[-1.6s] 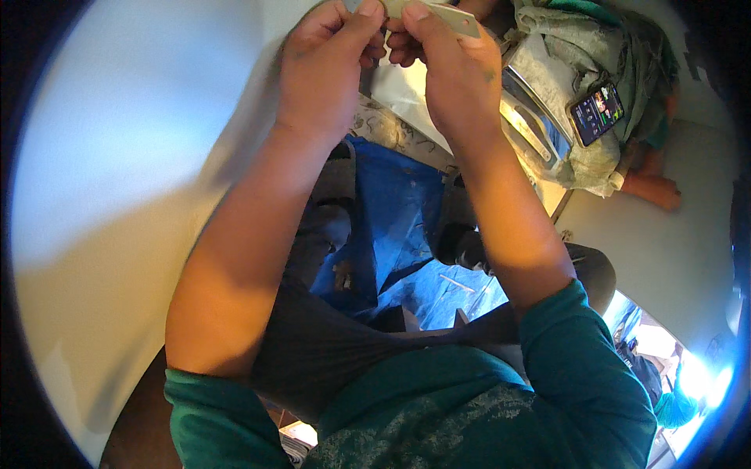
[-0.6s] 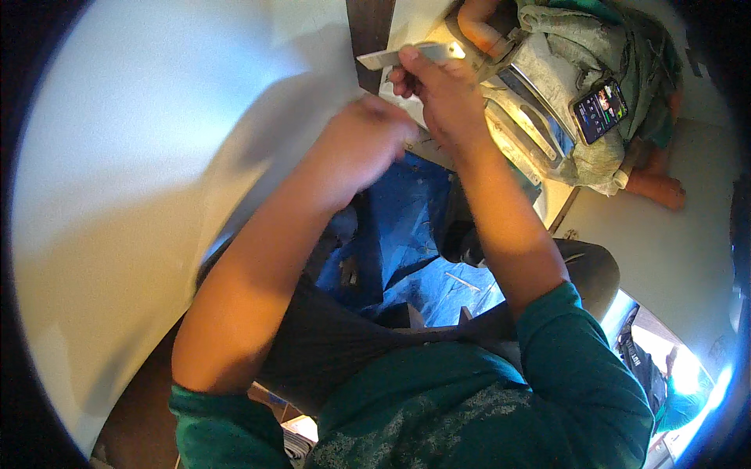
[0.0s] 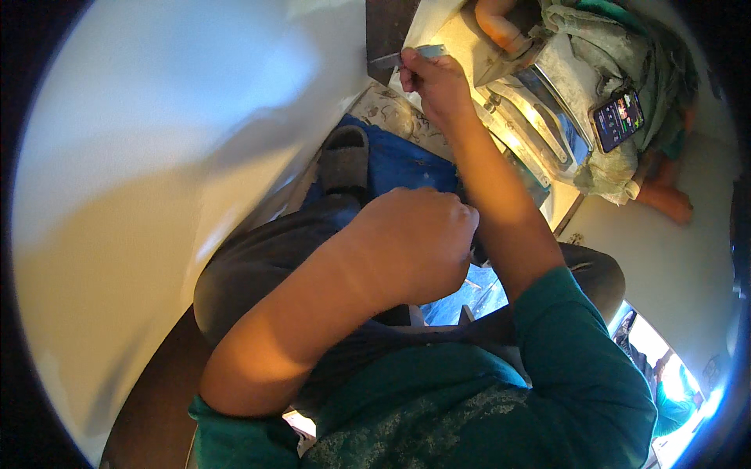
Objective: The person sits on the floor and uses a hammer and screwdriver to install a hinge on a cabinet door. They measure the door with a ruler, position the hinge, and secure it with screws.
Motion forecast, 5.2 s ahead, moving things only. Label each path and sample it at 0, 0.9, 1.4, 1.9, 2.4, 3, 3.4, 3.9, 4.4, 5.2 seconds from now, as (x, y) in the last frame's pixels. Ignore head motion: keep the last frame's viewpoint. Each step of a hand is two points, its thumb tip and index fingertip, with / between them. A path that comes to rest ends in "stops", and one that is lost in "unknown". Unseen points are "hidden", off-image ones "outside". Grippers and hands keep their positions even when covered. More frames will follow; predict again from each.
flat metal blade: (407, 56) (405, 78) (398, 92) (396, 91) (392, 87) (413, 95) (409, 100) (390, 93) stops
left hand: (457, 250)/(445, 238) (452, 244)/(441, 229) (457, 250)/(450, 233) (458, 260)/(460, 245) (459, 255)/(458, 242) (433, 165)/(411, 168) (392, 106)/(395, 106) (378, 93)/(381, 98) (366, 95)/(370, 98) (372, 90)/(377, 96)
right hand: (405, 52)/(406, 68) (399, 79)/(390, 84) (396, 92)/(390, 93) (395, 91)/(387, 92) (389, 87)/(384, 86) (412, 95)/(403, 98) (405, 98)/(400, 102) (402, 94)/(396, 98) (393, 93)/(384, 95) (398, 93)/(389, 95)

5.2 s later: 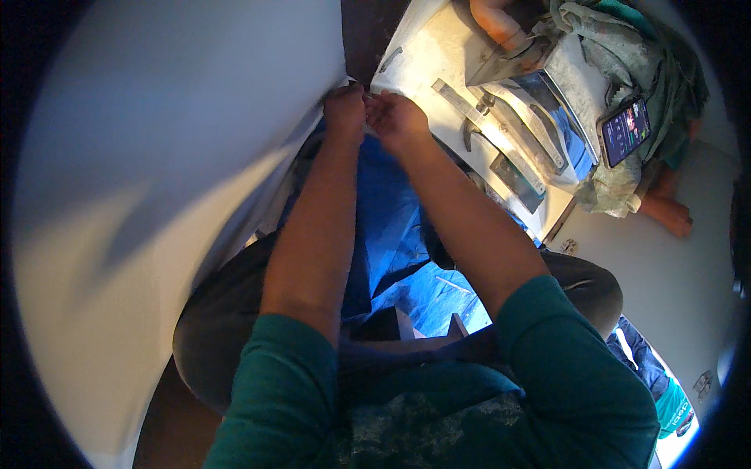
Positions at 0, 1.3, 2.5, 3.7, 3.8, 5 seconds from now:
flat metal blade: (371, 93) (380, 74) (382, 81) (385, 61) (387, 61) (385, 50)
left hand: (357, 88)/(362, 95) (364, 71)/(373, 75) (363, 77)/(371, 84) (364, 56)/(373, 63) (366, 53)/(374, 60) (361, 51)/(374, 56)
right hand: (386, 92)/(376, 94) (403, 71)/(392, 74) (394, 82)/(385, 85) (402, 62)/(390, 66) (405, 59)/(393, 63) (410, 49)/(395, 58)

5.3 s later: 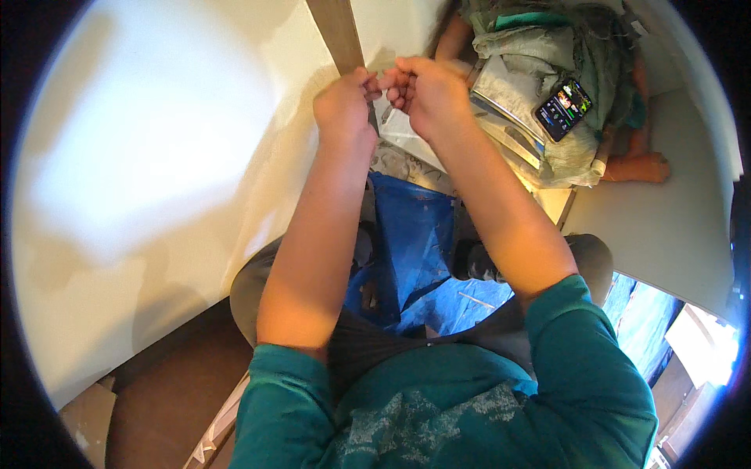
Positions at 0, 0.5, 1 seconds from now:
flat metal blade: (380, 70) (376, 78) outside
left hand: (360, 70)/(371, 73) (361, 79)/(369, 81) outside
right hand: (400, 58)/(391, 69) (396, 70)/(388, 79) outside

